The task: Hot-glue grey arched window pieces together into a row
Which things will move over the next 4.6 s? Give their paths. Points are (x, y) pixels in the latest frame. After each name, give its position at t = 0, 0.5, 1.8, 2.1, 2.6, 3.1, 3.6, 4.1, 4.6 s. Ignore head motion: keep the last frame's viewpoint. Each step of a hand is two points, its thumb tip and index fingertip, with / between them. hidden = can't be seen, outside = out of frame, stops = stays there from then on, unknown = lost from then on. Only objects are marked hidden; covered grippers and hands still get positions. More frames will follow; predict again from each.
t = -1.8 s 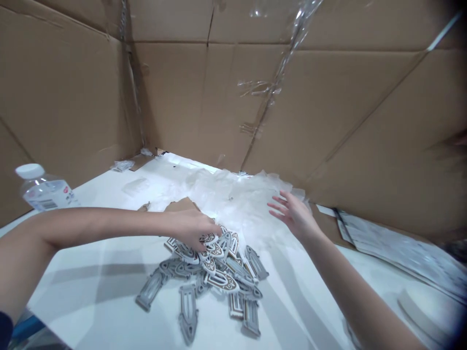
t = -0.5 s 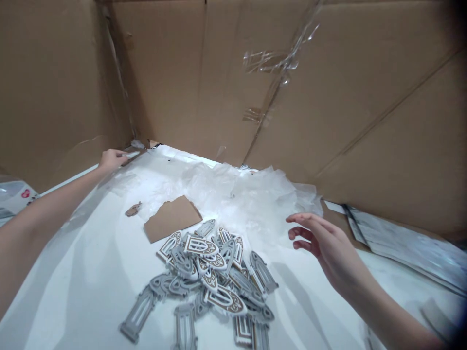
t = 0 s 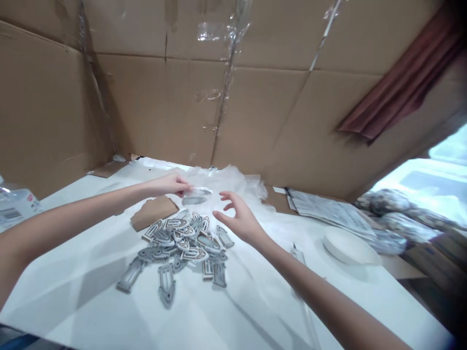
grey arched window piece: (219, 273) (219, 273) (219, 273) (219, 273) (219, 273) (219, 273) (213, 267) (184, 294) (184, 298)
grey arched window piece: (167, 285) (167, 285) (167, 285) (167, 285) (169, 278) (171, 272) (172, 262) (167, 265) (168, 271)
small clear plastic bag: (196, 195) (215, 242) hidden hidden hidden hidden hidden hidden hidden
left hand: (193, 188)/(187, 194) (203, 211)/(203, 208) (154, 281)/(146, 291) (150, 271)/(141, 284) (183, 291)/(199, 254) (185, 257)/(199, 236) (178, 254)/(188, 235) (168, 276)/(175, 260) (167, 281)/(175, 267)
right hand: (215, 211)/(217, 197) (214, 212)/(212, 218) (346, 281)/(333, 266) (249, 281)/(242, 251) (197, 256)/(196, 229) (214, 239)/(211, 226) (221, 275)/(206, 260) (194, 310)/(177, 298) (219, 278)/(221, 260)

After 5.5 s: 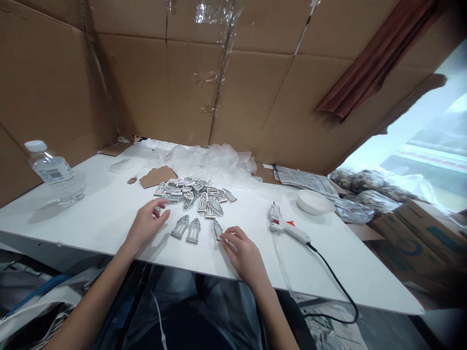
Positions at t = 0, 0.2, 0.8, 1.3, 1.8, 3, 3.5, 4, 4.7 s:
grey arched window piece: (217, 230) (209, 233) stops
grey arched window piece: hidden (154, 210) (163, 225) (168, 229) stops
grey arched window piece: hidden hidden (168, 205) (167, 206) (164, 208) (159, 224) (159, 225) stops
grey arched window piece: (215, 205) (215, 205) (217, 207) (215, 206) (232, 222) (218, 234) stops
left hand: (169, 210)/(168, 203) (159, 213)/(154, 201) (166, 231)/(165, 213) (169, 211)/(163, 202) (164, 211)/(159, 206) (154, 218)/(165, 212) (159, 218)/(169, 214) stops
right hand: (225, 240)/(219, 239) (218, 244)/(211, 245) (216, 215)/(220, 209) (215, 207)/(218, 206) (227, 207)/(225, 212) (217, 224)/(221, 226) (296, 197)/(302, 195) (305, 198)/(311, 197) (309, 194)/(313, 195)

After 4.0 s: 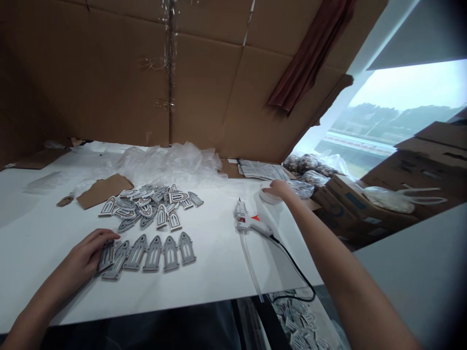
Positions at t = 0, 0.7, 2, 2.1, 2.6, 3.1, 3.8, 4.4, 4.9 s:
stack of translucent film panes: hidden (268, 190) (240, 181) (223, 192) (180, 247) (177, 252) (182, 248) stops
left hand: (105, 247)/(119, 239) (105, 245)/(117, 239) (99, 233)/(112, 226) (98, 234)/(113, 228) (116, 247)/(108, 268) (140, 247)/(133, 268) (159, 250)/(161, 246) (160, 266)/(156, 251) (158, 264)/(152, 253)
right hand: (265, 187)/(269, 185) (267, 184)/(270, 183) (240, 181)/(242, 180) (224, 191)/(227, 190) (183, 245)/(187, 247) (180, 252)/(182, 252) (184, 250)/(186, 248) stops

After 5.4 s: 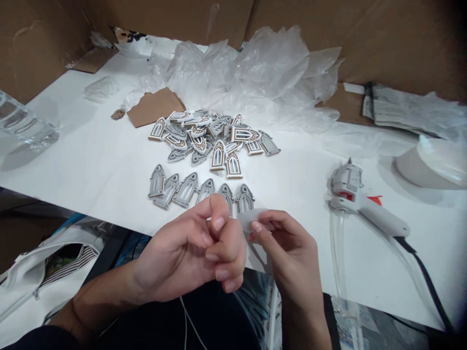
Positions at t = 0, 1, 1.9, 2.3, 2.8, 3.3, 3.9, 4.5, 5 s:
stack of translucent film panes: (250, 218) (250, 218) (268, 202) (260, 205) (253, 211) (259, 210) (250, 207) (232, 207) (229, 204)
left hand: (219, 243)/(214, 232) (223, 249)/(204, 243) (203, 221)/(195, 229) (208, 220)/(201, 231) (230, 222)/(249, 212) (239, 224)/(254, 202) (234, 218)/(245, 198) (222, 207)/(230, 201) (221, 207)/(231, 200)
right hand: (252, 222)/(256, 218) (252, 223)/(256, 220) (276, 205)/(274, 197) (267, 204)/(263, 202) (264, 210)/(250, 202) (272, 208)/(258, 201) (260, 205)/(250, 199) (241, 204)/(232, 198) (235, 204)/(228, 200)

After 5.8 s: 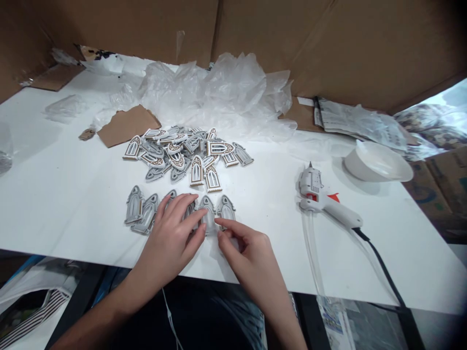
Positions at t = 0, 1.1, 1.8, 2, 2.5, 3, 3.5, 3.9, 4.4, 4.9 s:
stack of translucent film panes: (213, 225) (225, 226) (226, 224) (213, 227) (208, 224) (210, 222) (201, 230) (202, 227) (209, 219) (198, 224)
left hand: (200, 222)/(208, 211) (205, 237)/(210, 223) (210, 241)/(214, 221) (204, 238)/(212, 216) (189, 228)/(183, 223) (192, 222)/(176, 221) (204, 244)/(200, 237) (192, 241)/(190, 229) (165, 214)/(158, 215) (194, 244)/(189, 231)
right hand: (221, 231)/(210, 221) (233, 227)/(223, 217) (231, 224)/(224, 215) (221, 227)/(216, 215) (205, 220)/(204, 212) (209, 218)/(207, 213) (202, 223)/(199, 221) (205, 220)/(201, 221) (211, 215)/(208, 214) (202, 219)/(199, 218)

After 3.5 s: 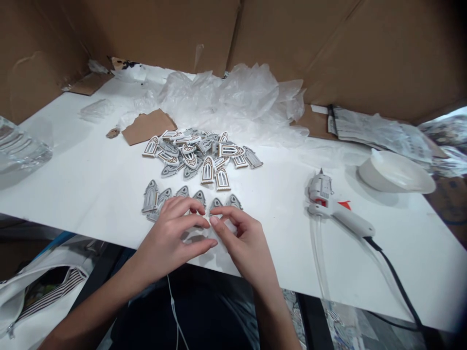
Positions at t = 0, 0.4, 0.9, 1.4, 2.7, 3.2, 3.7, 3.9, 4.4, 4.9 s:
stack of translucent film panes: (211, 223) (212, 220) (218, 213) (209, 217) (197, 229) (191, 223) (190, 222) (189, 223) stops
left hand: (213, 235)/(209, 228) (202, 232)/(201, 220) (178, 206)/(172, 206) (204, 234)/(200, 221) (194, 231)/(198, 230) (164, 211)/(164, 206) (152, 202)/(155, 193) (161, 204)/(161, 198) (165, 204)/(165, 199) (187, 217)/(181, 243)
right hand: (212, 216)/(209, 214) (215, 213)/(211, 214) (220, 210)/(217, 210) (212, 212)/(209, 212) (200, 228)/(200, 234) (198, 221)/(197, 227) (197, 220)/(196, 226) (196, 221)/(196, 228) (195, 222)/(195, 228) (191, 226)/(187, 228)

